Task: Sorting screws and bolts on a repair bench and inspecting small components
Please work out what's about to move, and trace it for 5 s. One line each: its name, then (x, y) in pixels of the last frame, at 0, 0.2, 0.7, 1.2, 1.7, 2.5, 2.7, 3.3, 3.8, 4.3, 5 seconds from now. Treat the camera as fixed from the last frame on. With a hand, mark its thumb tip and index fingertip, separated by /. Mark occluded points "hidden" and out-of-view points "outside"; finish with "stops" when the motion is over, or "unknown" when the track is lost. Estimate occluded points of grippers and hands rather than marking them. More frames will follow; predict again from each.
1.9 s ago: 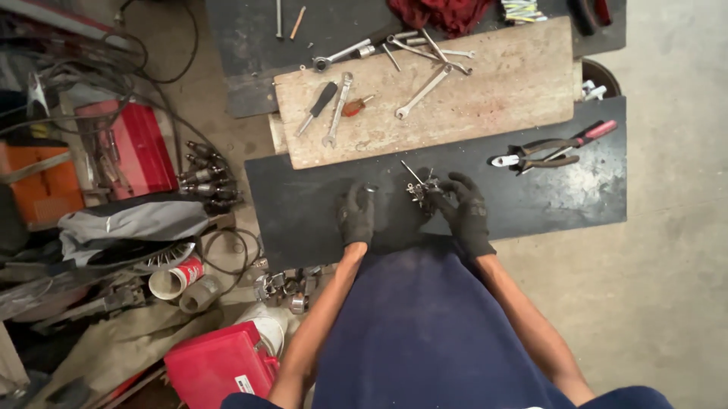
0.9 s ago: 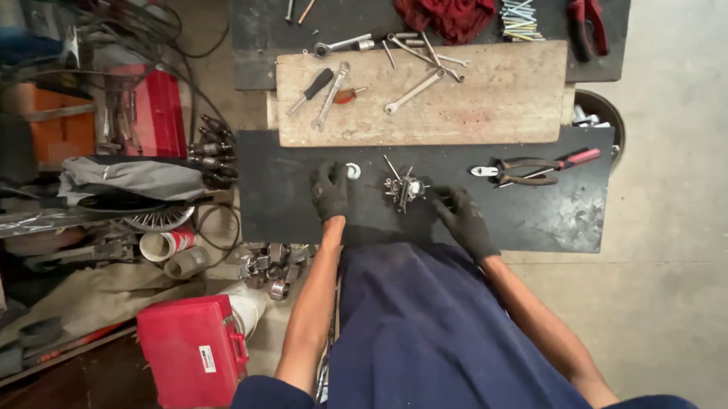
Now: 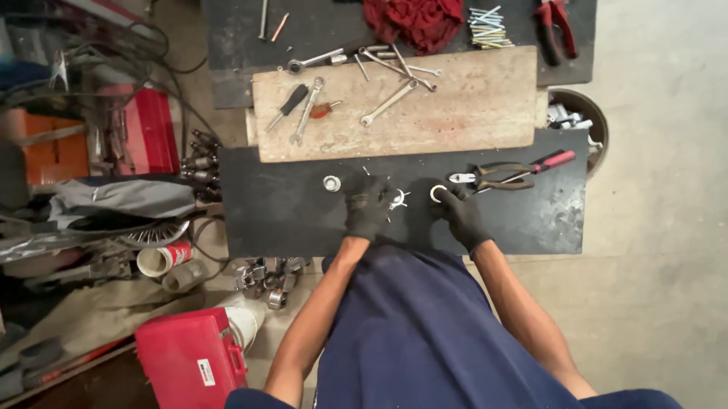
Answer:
round silver bearing: (331, 183) (331, 183) (331, 183) (331, 183) (329, 182) (345, 205) (336, 206) hidden hidden (309, 192) (274, 188)
round silver bearing: (438, 193) (431, 197) (429, 198) (410, 197) (402, 208) (363, 203) hidden hidden hidden hidden hidden
pile of screws and bolts: (396, 199) (395, 198) (397, 195) (391, 196) (355, 195) stops
left hand: (386, 183)/(385, 177) (393, 195)/(390, 173) (401, 190)/(387, 182) (401, 177)/(395, 176) (353, 194)/(342, 178) (344, 188)/(349, 191) (352, 204)/(352, 195) (349, 203)/(345, 194) (352, 236)/(361, 217) (325, 190)/(315, 179) (317, 192)/(297, 176)
right hand: (435, 189)/(435, 189) (427, 194)/(429, 191) (426, 192)/(427, 189) (412, 208)/(410, 192) (396, 197)/(402, 197) (358, 196)/(366, 196) (337, 203)/(345, 195) (355, 198)/(354, 199) (339, 242)/(335, 199) (378, 227)/(387, 204) (401, 173)/(405, 164)

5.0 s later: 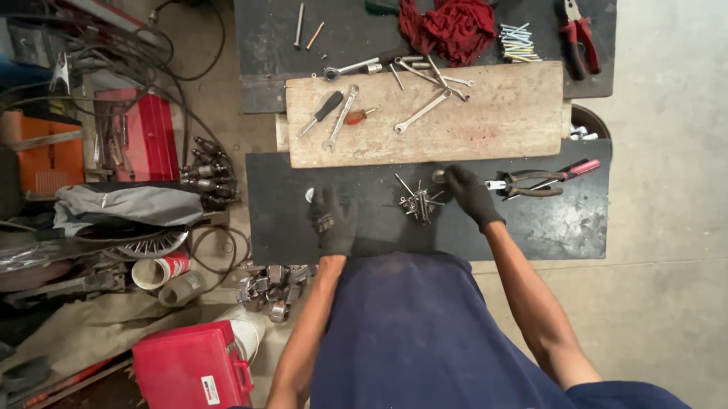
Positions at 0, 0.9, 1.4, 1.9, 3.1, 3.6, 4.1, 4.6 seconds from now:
left hand: (354, 199)/(333, 183) (315, 195)/(311, 190) (319, 191)/(303, 175) (360, 198)/(343, 178) (382, 191)/(384, 182) (392, 199)/(393, 197) (403, 194)/(394, 182) (301, 193)/(297, 190)
right hand: (441, 179)/(443, 171) (431, 191)/(435, 180) (457, 197)/(462, 188) (438, 215)/(437, 198) (437, 188)/(442, 183) (431, 185)/(435, 187) (401, 202)/(407, 205) (399, 223)/(397, 213)

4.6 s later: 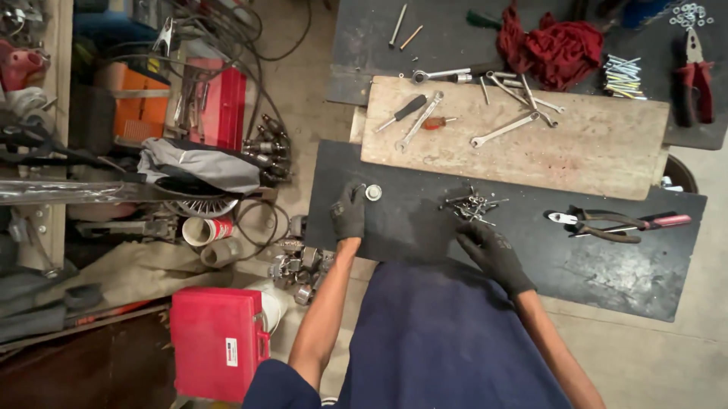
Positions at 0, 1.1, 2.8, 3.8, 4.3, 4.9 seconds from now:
left hand: (362, 187)/(358, 184) (386, 190)/(385, 190) (441, 235)/(434, 211) (325, 316)/(307, 330) (355, 303)/(339, 307) (319, 274)/(297, 273)
right hand: (458, 237)/(456, 226) (457, 236)/(455, 225) (434, 222)/(418, 225) (438, 216)/(429, 205) (437, 212)/(426, 209) (440, 221)/(426, 218)

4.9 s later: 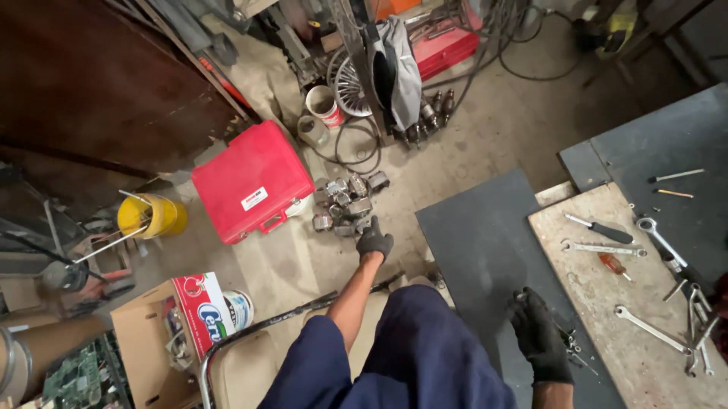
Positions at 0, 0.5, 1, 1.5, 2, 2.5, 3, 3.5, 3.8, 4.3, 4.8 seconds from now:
round silver bearing: hidden hidden hidden hidden (531, 328) (535, 329) (532, 323) (513, 283) (519, 262) (506, 273) (490, 253)
round silver bearing: (520, 297) (522, 290) (519, 295) (524, 314) (543, 334) (548, 337) (545, 330) (556, 310) (554, 293) hidden hidden
left hand: (387, 233)/(372, 213) (358, 227)/(336, 217) (424, 215)/(419, 202) (508, 329)/(539, 306) (529, 346)/(533, 321) (524, 335)/(539, 330) (517, 326)/(542, 313) (529, 289)/(523, 284) (523, 268)/(534, 257) (508, 283)/(513, 269) (495, 264)/(500, 252)
right hand: (517, 312)/(506, 296) (535, 294)/(530, 285) (520, 318)/(513, 296) (518, 317)/(533, 299) (515, 330)/(537, 312) (528, 344)/(544, 322) (532, 336)/(551, 311) (555, 307)/(557, 290) (547, 289)/(557, 281) (547, 270)/(518, 253) (541, 286)/(518, 276)

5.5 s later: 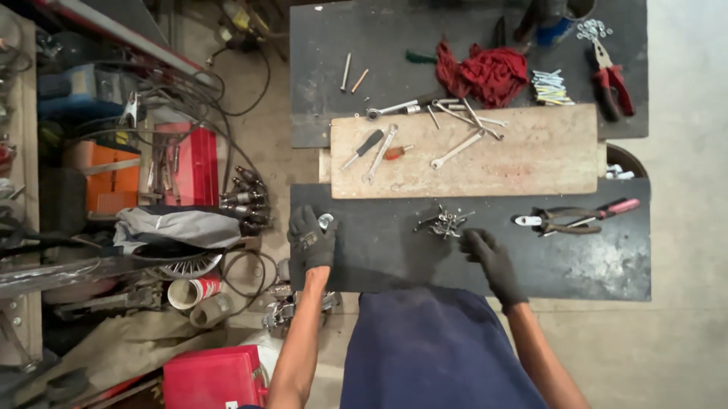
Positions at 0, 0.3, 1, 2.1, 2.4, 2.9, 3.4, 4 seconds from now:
left hand: (335, 218)/(306, 204) (336, 174)/(332, 172) (354, 100)/(356, 106) (329, 135)/(334, 127) (328, 133)/(323, 133) (310, 109)/(305, 117) (338, 124)/(322, 116) (354, 144)/(350, 141)
right hand: (469, 230)/(464, 232) (485, 190)/(488, 191) (403, 78)/(404, 72) (362, 100)/(362, 95) (365, 102)/(362, 99) (370, 91)/(368, 85) (361, 102)/(359, 96) (345, 136)/(343, 127)

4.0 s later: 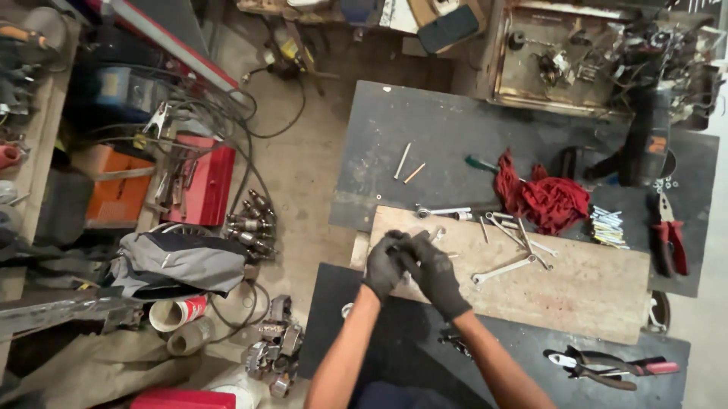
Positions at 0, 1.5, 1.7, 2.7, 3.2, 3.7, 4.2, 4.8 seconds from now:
left hand: (398, 239)/(395, 235) (364, 186)/(357, 189) (361, 195)/(356, 195) (363, 198)/(365, 196) (363, 199)/(363, 195) (369, 194)/(339, 192) (343, 197)/(334, 202) (341, 199)/(332, 200)
right hand: (402, 253)/(402, 243) (416, 200)/(420, 194) (416, 198)/(421, 194) (546, 351)/(545, 347) (543, 378)/(543, 374) (526, 359)/(525, 355) stops

